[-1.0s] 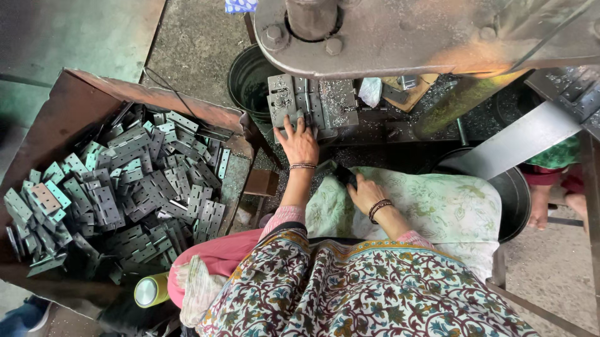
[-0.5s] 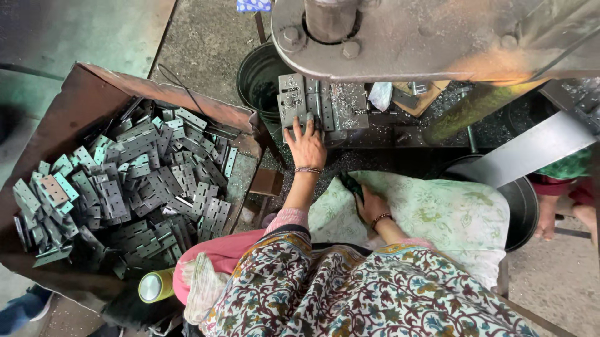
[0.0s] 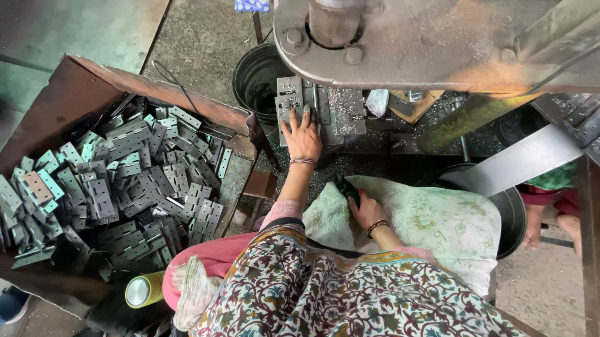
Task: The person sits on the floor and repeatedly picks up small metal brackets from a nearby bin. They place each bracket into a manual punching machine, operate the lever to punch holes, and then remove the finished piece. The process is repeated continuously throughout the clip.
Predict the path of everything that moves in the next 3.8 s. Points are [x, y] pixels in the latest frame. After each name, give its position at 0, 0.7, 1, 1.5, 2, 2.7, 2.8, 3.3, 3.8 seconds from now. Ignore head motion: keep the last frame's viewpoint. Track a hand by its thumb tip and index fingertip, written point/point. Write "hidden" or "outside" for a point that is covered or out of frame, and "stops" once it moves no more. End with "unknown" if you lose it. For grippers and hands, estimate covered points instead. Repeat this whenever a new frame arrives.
steel hinge with holes: [317, 105] [313, 99] [315, 99] [313, 93] [311, 94] [310, 93] [312, 102] [313, 113] [298, 113]
steel hinge with holes: hidden hidden hidden hidden hidden hidden hidden [542, 142] [331, 122]
left hand: [314, 125]/[311, 121] [313, 126]/[311, 124] [312, 124]/[310, 121] [309, 114]/[308, 111] [308, 107]/[307, 104] [311, 115]/[306, 109] [314, 129]/[307, 124] [314, 142]/[313, 131] [306, 131]/[301, 120]
right hand: [350, 196]/[359, 188] [348, 194]/[354, 187] [349, 193]/[355, 186] [349, 195]/[355, 186] [349, 196]/[357, 188] [348, 190]/[356, 189] [348, 187]/[357, 187] [351, 183]/[358, 176] [350, 135]/[356, 128]

